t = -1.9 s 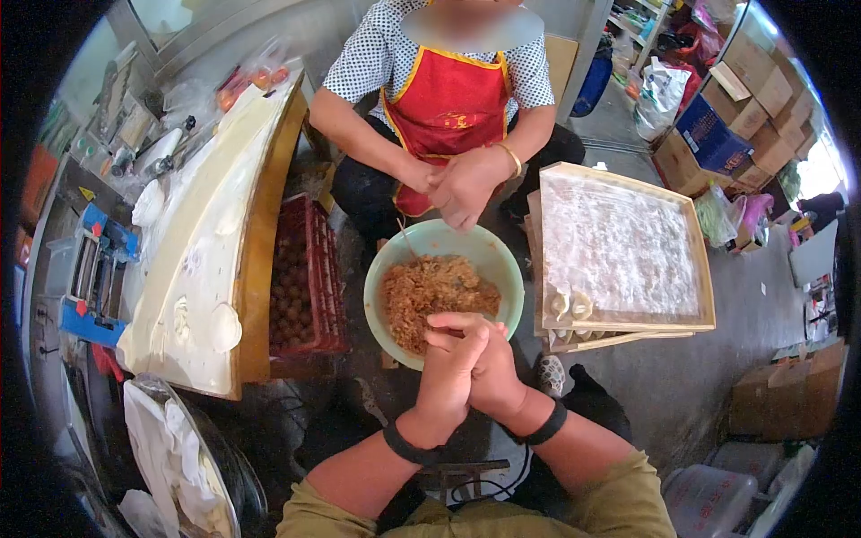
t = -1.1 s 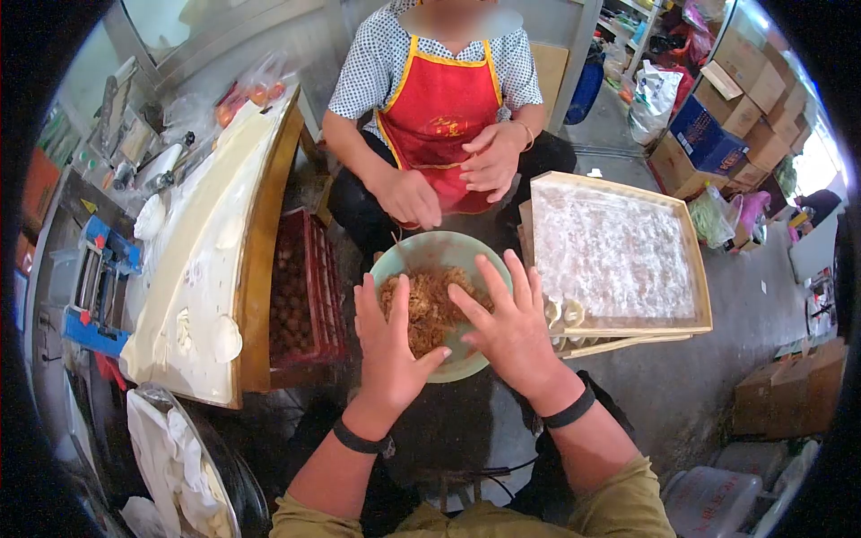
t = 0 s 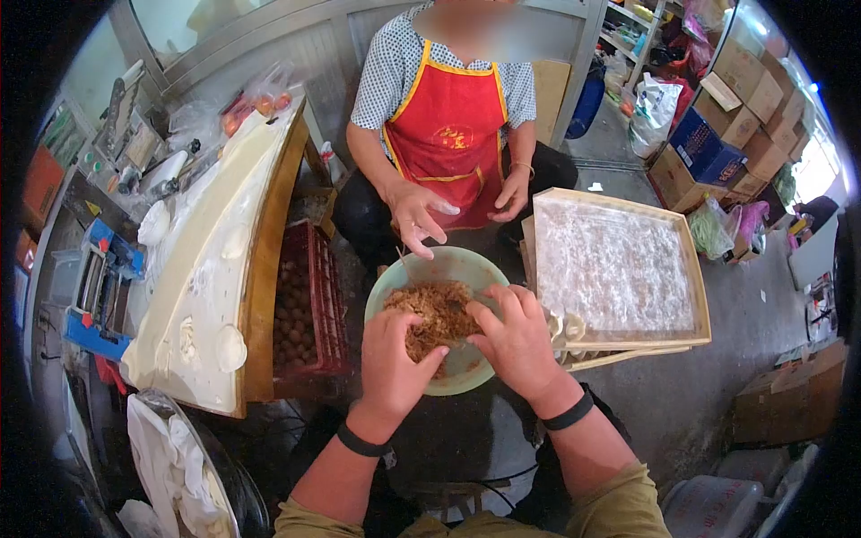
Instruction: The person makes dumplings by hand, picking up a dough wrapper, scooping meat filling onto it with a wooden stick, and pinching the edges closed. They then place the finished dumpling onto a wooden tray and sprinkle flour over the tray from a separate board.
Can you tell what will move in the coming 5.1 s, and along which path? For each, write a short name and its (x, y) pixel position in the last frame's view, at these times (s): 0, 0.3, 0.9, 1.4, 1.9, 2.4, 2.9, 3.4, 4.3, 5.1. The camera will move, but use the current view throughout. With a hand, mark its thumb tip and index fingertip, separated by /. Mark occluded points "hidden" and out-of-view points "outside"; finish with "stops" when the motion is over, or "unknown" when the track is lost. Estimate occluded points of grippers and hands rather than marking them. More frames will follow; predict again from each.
round dough wrapper (dumpling): (230, 347) (230, 347) (230, 347) (226, 344) (219, 348) (191, 354) (260, 338) (319, 332) (339, 332) (345, 332)
wooden filling stick: hidden hidden hidden (443, 348) (443, 348) (443, 348) (434, 343) (450, 327) (453, 348) (457, 363)
left hand: (438, 351)/(416, 323) (440, 349)/(418, 324) (447, 348)/(427, 313) (248, 358)/(223, 338) (228, 354)/(224, 353) (194, 359)/(194, 357) (241, 333)/(247, 320) (301, 323)/(313, 308) (321, 320)/(332, 308) (327, 322)/(338, 309)
right hand: (478, 340)/(473, 306) (477, 342)/(472, 308) (490, 317)/(494, 289) (492, 343)/(485, 323) (477, 347)/(471, 330) (467, 352)/(460, 336) (459, 348)/(453, 332) (481, 332)/(467, 324) (483, 349)/(471, 346) (481, 359)/(466, 356)

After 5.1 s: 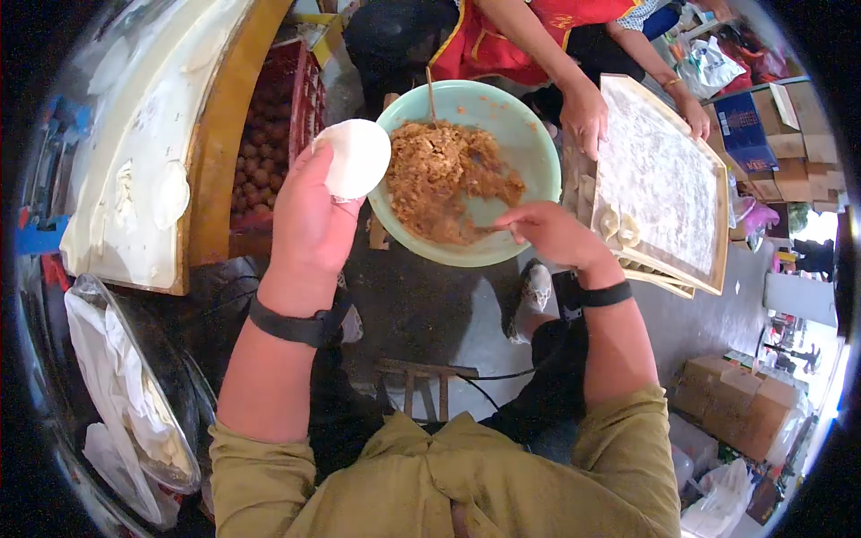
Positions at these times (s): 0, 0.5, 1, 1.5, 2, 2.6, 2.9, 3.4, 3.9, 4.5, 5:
round dough wrapper (dumpling): (351, 159) (430, 187) (407, 179) (415, 187) (410, 177) (422, 183) (419, 172) (465, 201) (471, 234) (488, 263) (516, 244)
wooden filling stick: (484, 230) (482, 174) (463, 185) (457, 192) (464, 198) (471, 204) stops
left hand: (323, 142)/(342, 126) (391, 163)/(425, 149) (338, 158)/(411, 142) (336, 159)/(416, 146) (329, 147)/(407, 130) (353, 150)/(423, 136) (348, 144)/(421, 126) (392, 144)/(487, 156) (435, 162)/(508, 185) (533, 290)/(523, 223) (512, 241)/(529, 223)
right hand: (515, 232)/(496, 223) (523, 203)/(506, 180) (529, 220)/(504, 191) (512, 225)/(485, 198) (473, 221)/(463, 202) (462, 222)/(451, 176) (463, 242)/(458, 208) (493, 229)/(489, 218) (499, 230)/(495, 206) (516, 247)/(524, 242) (540, 274)/(554, 188)

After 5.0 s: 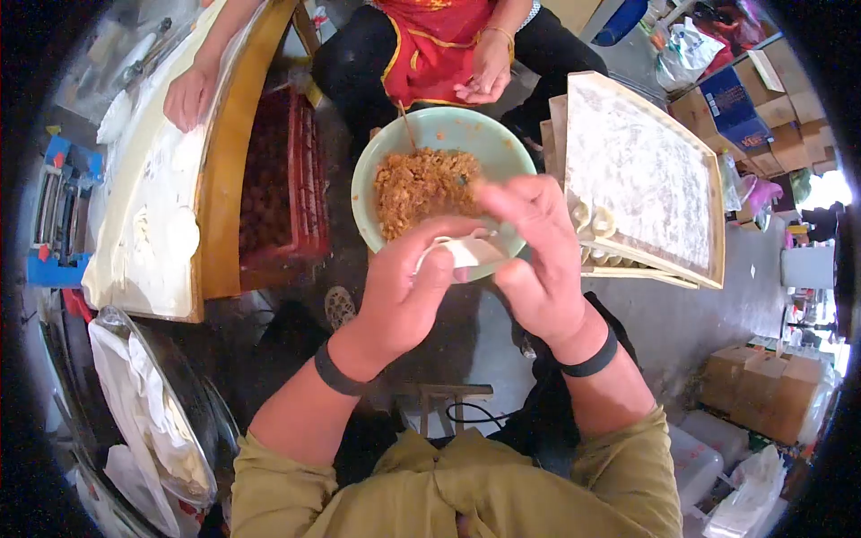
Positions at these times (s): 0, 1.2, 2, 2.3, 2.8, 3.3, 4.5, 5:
round dough wrapper (dumpling): (460, 252) (479, 276) (505, 275) (512, 276) (539, 255) (539, 237) (547, 244) (540, 245)
left hand: (450, 249)/(475, 231) (471, 238)/(513, 234) (497, 240)/(522, 242) (511, 240)/(535, 240) (527, 250)/(548, 226) (562, 267)/(551, 213) (553, 293)/(565, 220) (551, 267)/(559, 218)
right hand: (474, 274)/(481, 196) (488, 235)/(440, 236) (484, 254)/(494, 248) (491, 254)/(496, 247) (575, 251)/(499, 231) (533, 257)/(503, 225) (538, 265)/(508, 227) (521, 269)/(500, 232)

